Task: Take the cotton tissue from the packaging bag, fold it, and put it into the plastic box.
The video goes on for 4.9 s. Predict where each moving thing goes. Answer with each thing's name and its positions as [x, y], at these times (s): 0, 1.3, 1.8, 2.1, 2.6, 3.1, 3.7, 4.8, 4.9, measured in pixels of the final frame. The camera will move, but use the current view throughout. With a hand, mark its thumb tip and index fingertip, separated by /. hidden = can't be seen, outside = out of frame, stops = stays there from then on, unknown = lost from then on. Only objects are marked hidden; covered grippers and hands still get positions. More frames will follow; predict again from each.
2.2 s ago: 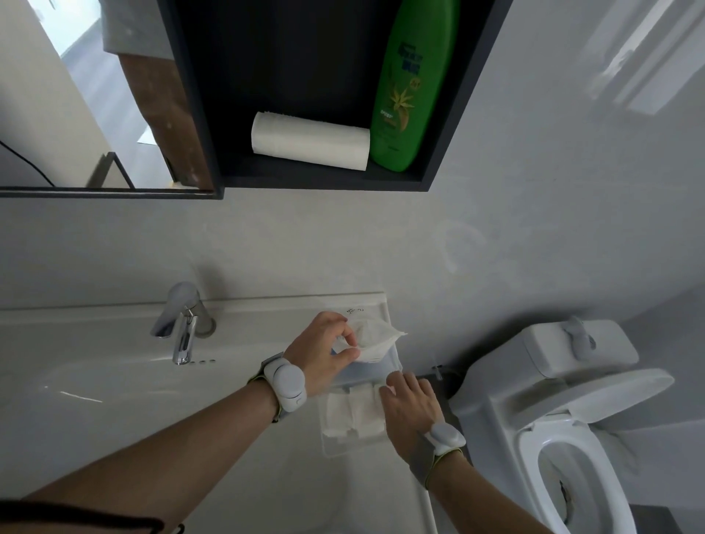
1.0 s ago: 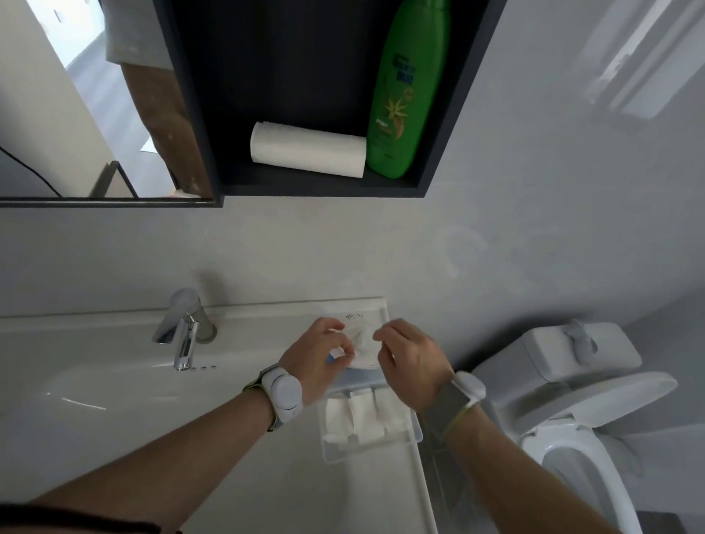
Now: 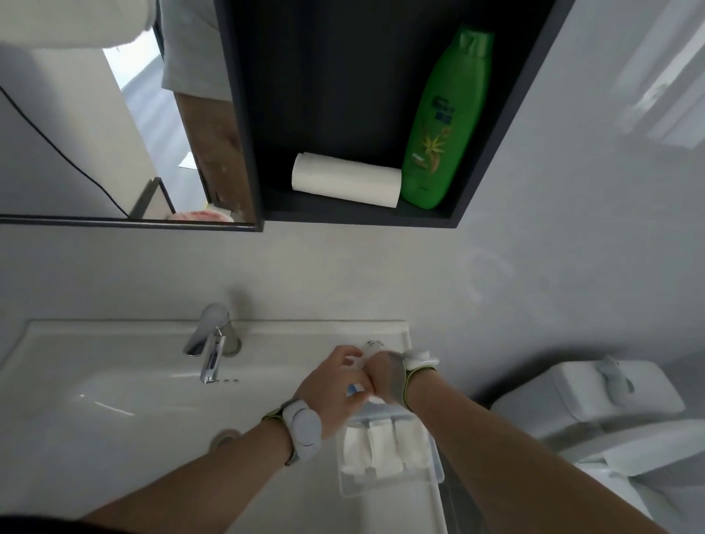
blue and white plastic packaging bag: [368, 363] [371, 362] [382, 370] stops
white cotton tissue: hidden [398, 369] [372, 432] [356, 447] stops
left hand: [369, 390]/[370, 394] [365, 378]/[368, 379] stops
right hand: [377, 379]/[380, 389] [404, 354]/[402, 361] [379, 427]/[373, 425] [368, 446]/[368, 446] [357, 436]/[370, 439] [356, 441]/[356, 438] [346, 449]/[351, 441] [364, 441]/[372, 454] [360, 444]/[372, 451]

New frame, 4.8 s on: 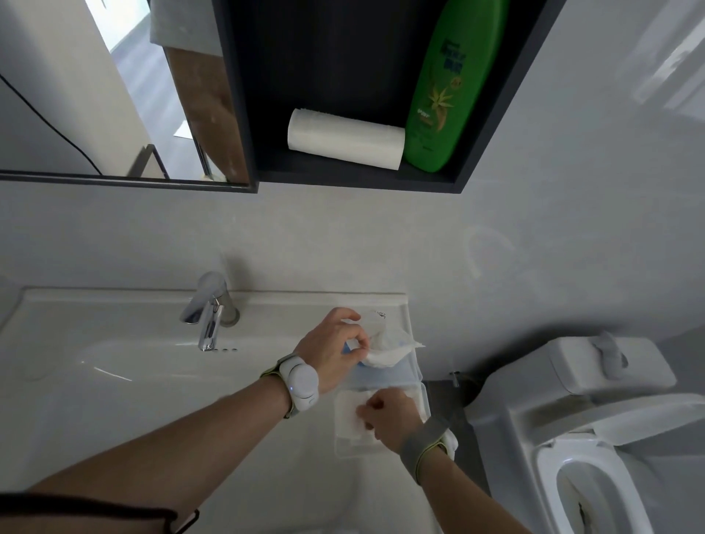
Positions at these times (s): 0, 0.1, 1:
right hand: [361, 408]/[368, 420] [357, 411]/[369, 417] [352, 407]/[349, 398]

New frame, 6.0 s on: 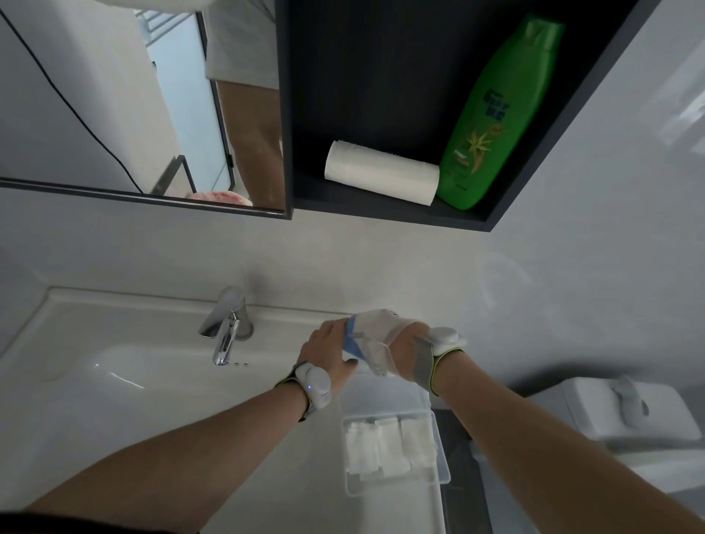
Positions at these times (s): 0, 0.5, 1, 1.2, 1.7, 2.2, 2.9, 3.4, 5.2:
blue and white plastic packaging bag: [370, 339] [378, 363] [387, 339] [385, 356] [392, 360] [396, 358] [398, 362] [402, 363] [390, 379]
white cotton tissue: hidden hidden hidden hidden [408, 336] [397, 415] [389, 446] [383, 444] [389, 450]
left hand: [356, 359]/[348, 323] [374, 357]/[382, 327] [383, 357]/[398, 324] [383, 349]/[394, 321] [371, 343]/[377, 338] [370, 345]/[374, 340] [374, 350]/[376, 345] [376, 353]/[377, 350] [382, 373]/[388, 371]

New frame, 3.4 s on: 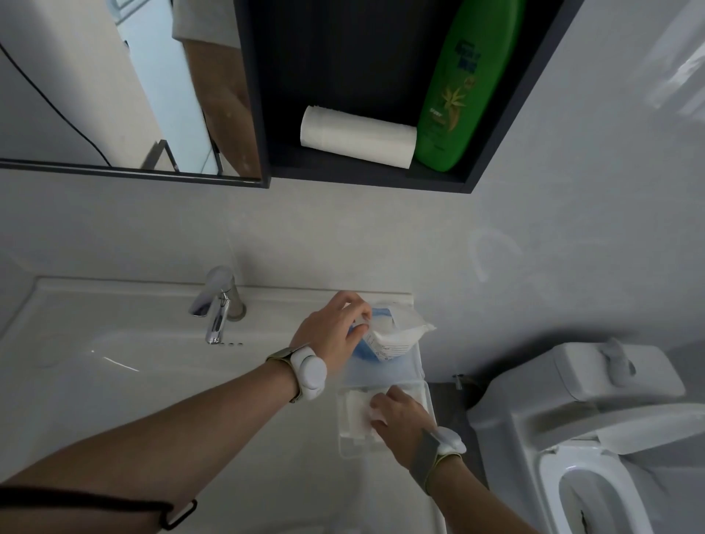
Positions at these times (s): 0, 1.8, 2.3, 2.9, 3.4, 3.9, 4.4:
blue and white plastic packaging bag: [391, 331] [381, 348] [380, 347] [381, 344] [393, 340] [401, 345] [402, 346]
white cotton tissue: hidden hidden hidden hidden [427, 337] [421, 397] [408, 417]
left hand: [366, 324]/[366, 320] [372, 342]/[378, 340] [371, 340]/[374, 340] [367, 334]/[369, 332] [367, 333]/[367, 335] [369, 336]/[368, 339] [370, 338]/[369, 341]

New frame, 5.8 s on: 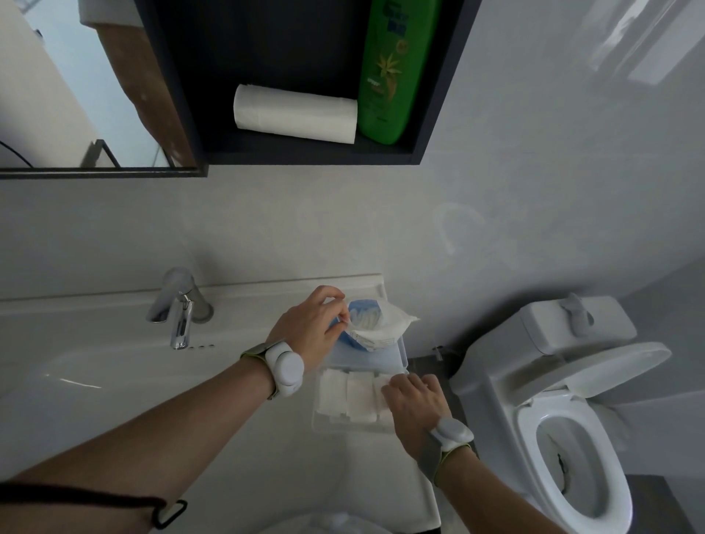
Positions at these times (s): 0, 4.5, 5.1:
blue and white plastic packaging bag: [374, 325] [355, 308] [364, 325]
right hand: [404, 416]/[392, 409] [362, 320]/[360, 327] [363, 291]/[359, 294]

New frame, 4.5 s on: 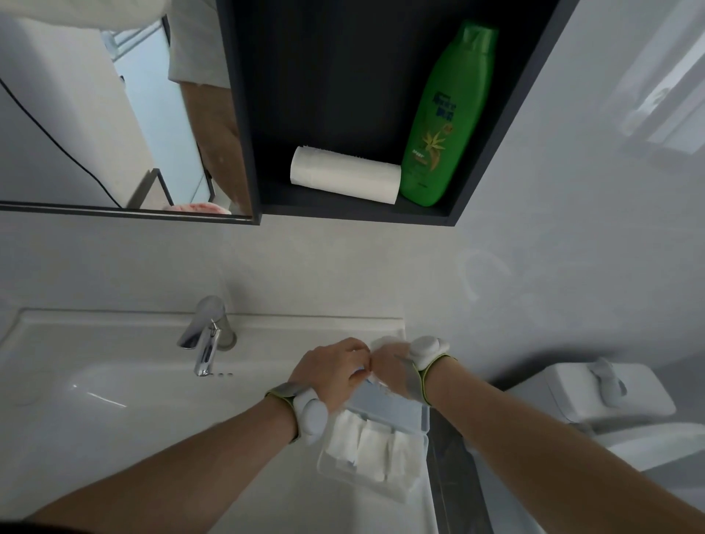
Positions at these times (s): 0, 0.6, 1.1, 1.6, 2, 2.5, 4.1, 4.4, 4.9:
blue and white plastic packaging bag: [377, 355] [385, 374] [389, 371] [383, 368] [398, 369] [400, 372] [395, 368] [393, 368] [378, 379]
white cotton tissue: hidden [384, 354] [400, 344] [410, 377] [388, 431] [376, 448] stops
right hand: [383, 367]/[380, 374] [387, 339]/[382, 341] [407, 333]/[397, 327] [417, 374]/[413, 365] [397, 425]/[396, 417] [393, 435]/[391, 439] [383, 481]/[378, 442] [396, 431]/[391, 427] [391, 370]/[385, 370]

